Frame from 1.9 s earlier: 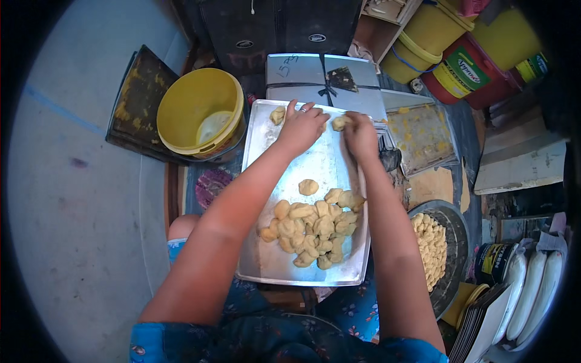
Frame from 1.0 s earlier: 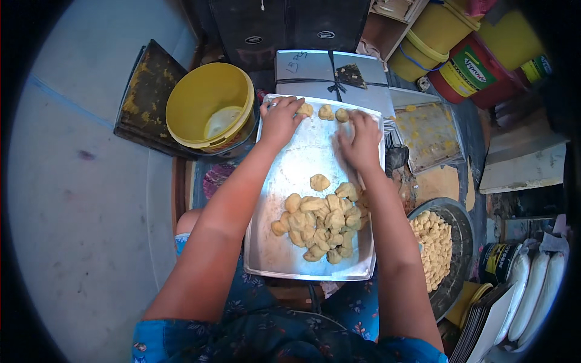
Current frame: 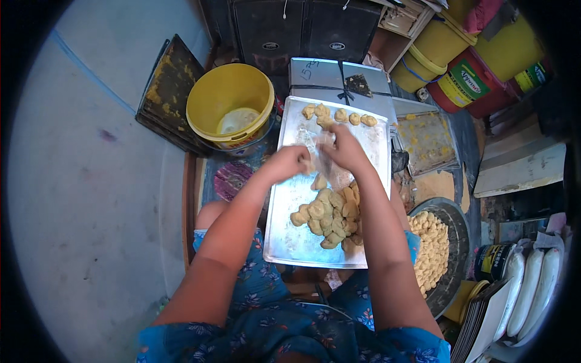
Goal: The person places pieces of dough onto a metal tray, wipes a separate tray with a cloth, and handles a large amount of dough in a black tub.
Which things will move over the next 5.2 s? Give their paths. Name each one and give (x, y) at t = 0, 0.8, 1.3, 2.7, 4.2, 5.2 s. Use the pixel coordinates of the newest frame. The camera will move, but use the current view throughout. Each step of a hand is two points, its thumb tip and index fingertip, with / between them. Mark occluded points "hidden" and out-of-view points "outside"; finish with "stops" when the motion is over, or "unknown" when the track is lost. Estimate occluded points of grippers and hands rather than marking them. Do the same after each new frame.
dough piece: (309, 165) (308, 139) (308, 121) stops
left hand: (307, 167)/(306, 161) (317, 126)/(320, 114) (335, 137)/(346, 126) (323, 153)/(329, 137) (320, 152)/(328, 141) (333, 147)/(339, 142)
right hand: (322, 145)/(325, 130) (366, 181)/(369, 163) (357, 135)/(364, 129) (334, 202)/(329, 184) (346, 157)/(348, 151) (348, 166)/(355, 149)

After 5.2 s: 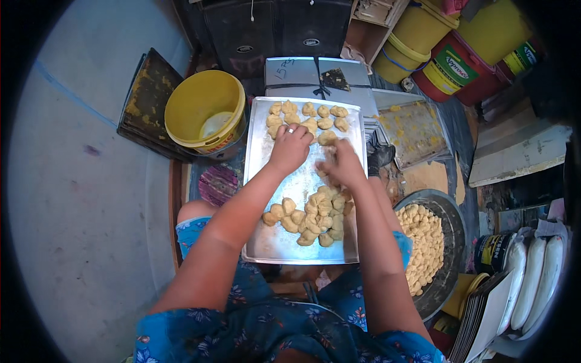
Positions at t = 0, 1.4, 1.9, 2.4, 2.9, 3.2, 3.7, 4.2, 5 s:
dough piece: hidden hidden hidden (330, 197) (349, 153) stops
left hand: (306, 144)/(311, 138) (277, 146)/(277, 135) (291, 153)/(298, 143) (313, 155)/(314, 145) (332, 177)/(337, 169) (298, 172)/(302, 170) (277, 161)/(276, 151) (289, 164)/(292, 150) (314, 176)/(321, 162)
right hand: (323, 162)/(329, 144) (270, 208)/(272, 188) (316, 156)/(321, 139) (329, 198)/(327, 190) (344, 151)/(353, 148) (342, 158)/(352, 152) (291, 166)/(293, 154) (314, 166)/(321, 161) (342, 182)/(346, 174)

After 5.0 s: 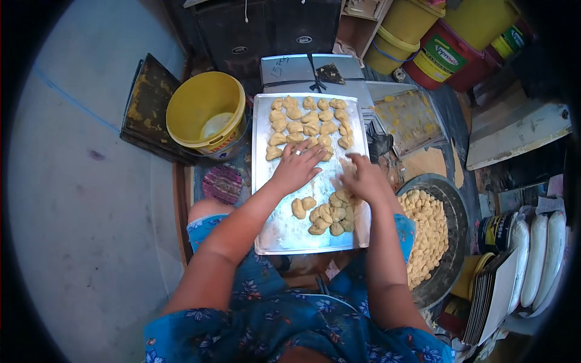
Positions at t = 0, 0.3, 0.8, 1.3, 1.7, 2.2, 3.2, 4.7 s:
dough piece: hidden (349, 169) (340, 164) (344, 151) (346, 142) (347, 143) hidden hidden
dough piece: (298, 209) (298, 209) (298, 209) (290, 186) (289, 179) (290, 180) (284, 172) (276, 167)
dough piece: (309, 202) (309, 202) (309, 202) (309, 202) (309, 202) (309, 202) (309, 202) (309, 167)
left hand: (318, 167)/(323, 152) (328, 168)/(335, 156) (312, 186)/(316, 170) (288, 187)/(285, 182) (292, 179)/(284, 174) (295, 179)/(288, 175) (284, 168)/(282, 160) (311, 174)/(316, 164)
right hand: (346, 171)/(349, 163) (352, 163)/(352, 163) (350, 173)/(341, 159) (350, 154)/(351, 142) (344, 143)/(354, 136) (339, 152)/(349, 144) (332, 160)/(340, 151) (331, 163)/(336, 158)

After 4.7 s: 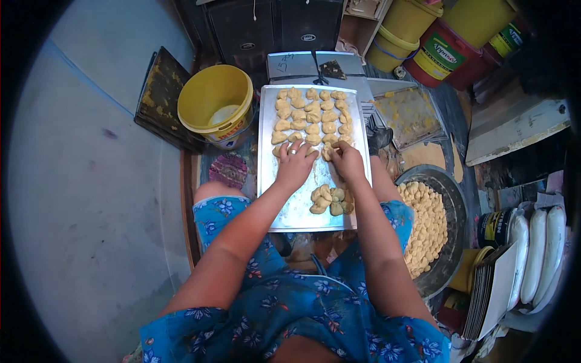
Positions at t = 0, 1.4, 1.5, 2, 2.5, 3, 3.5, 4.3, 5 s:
dough piece: (310, 152) (293, 153) stops
dough piece: hidden hidden hidden hidden (335, 176) (344, 174) (346, 169) stops
dough piece: hidden hidden hidden hidden hidden hidden hidden (305, 193) (316, 186)
left hand: (311, 161)/(317, 151) (278, 166)/(276, 159) (278, 167)/(275, 159) (291, 172)/(298, 163) (299, 174)/(310, 164) (324, 174)/(334, 168) (312, 215)/(322, 201) (269, 175)/(269, 166) (296, 182)/(300, 170)
right hand: (330, 151)/(335, 146) (299, 166)/(300, 156) (300, 168)/(302, 158) (319, 171)/(322, 158) (340, 173)/(342, 169) (344, 178)/(348, 167) (336, 212)/(342, 186) (303, 187)/(303, 184) (316, 190)/(314, 175)

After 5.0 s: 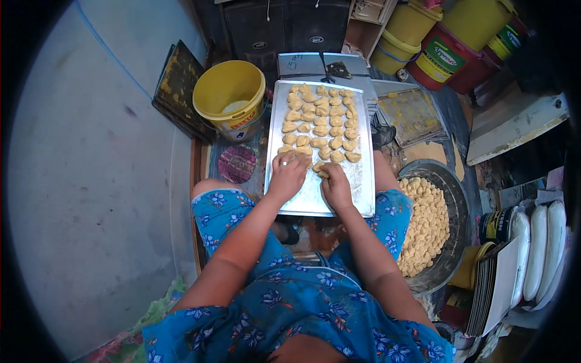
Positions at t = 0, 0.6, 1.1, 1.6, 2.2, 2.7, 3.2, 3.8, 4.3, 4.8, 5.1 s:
handful of dough pieces: hidden hidden hidden hidden hidden hidden (432, 229) (293, 188) (284, 199) (280, 207) (285, 208)
dough piece: (323, 172) (332, 175) (349, 176) (351, 170) stops
dough piece: hidden hidden hidden hidden hidden hidden hidden hidden (303, 162) (282, 177) (282, 177)
left hand: (304, 170)/(308, 158) (316, 153)/(319, 150) (312, 173)/(316, 165) (340, 184)/(341, 161) (406, 249)/(416, 232) (404, 248)/(407, 236) (405, 221)/(405, 210) (279, 167)/(303, 166) (267, 180)/(287, 179) (270, 187)/(288, 186) (274, 186)/(296, 184)
right hand: (323, 177)/(321, 163) (333, 180)/(334, 169) (345, 181)/(349, 171) (373, 178)/(374, 173) (389, 239)/(395, 230) (407, 221)/(416, 217) (436, 228)/(439, 218) (299, 195)/(296, 181) (304, 164)/(305, 156) (287, 193)/(283, 182) (309, 175)/(307, 166)

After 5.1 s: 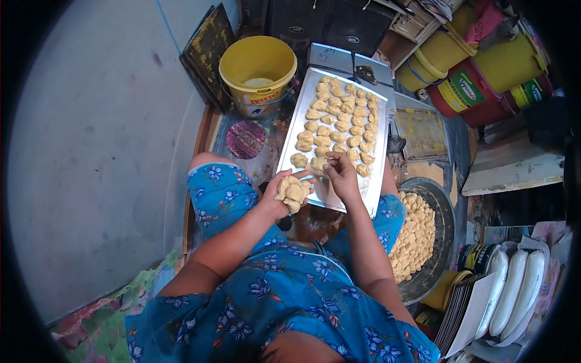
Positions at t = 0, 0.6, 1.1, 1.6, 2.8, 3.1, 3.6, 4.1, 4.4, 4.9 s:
handful of dough pieces: (292, 192) (295, 191) (304, 195) (302, 195) (318, 193) (318, 198) (309, 194) (285, 175) (289, 172) (291, 170)
dough piece: hidden hidden hidden hidden hidden (336, 187) (359, 183) (362, 183) (362, 183) hidden
left hand: (288, 168)/(309, 171) (290, 165)/(307, 172) (302, 168)/(315, 174) (296, 170)/(307, 178) (314, 182)/(329, 176) (325, 186)/(332, 178) (311, 186)/(316, 176) (289, 176)/(291, 166) (294, 171)/(291, 161) (324, 182)/(327, 168)
right hand: (323, 165)/(323, 156) (296, 188)/(296, 176) (305, 194)/(305, 174) (335, 172)/(339, 166) (346, 179)/(348, 174) (335, 190)/(336, 177) (356, 189)/(358, 182) (313, 186)/(311, 177) (310, 190)/(312, 171) (348, 186)/(352, 178)

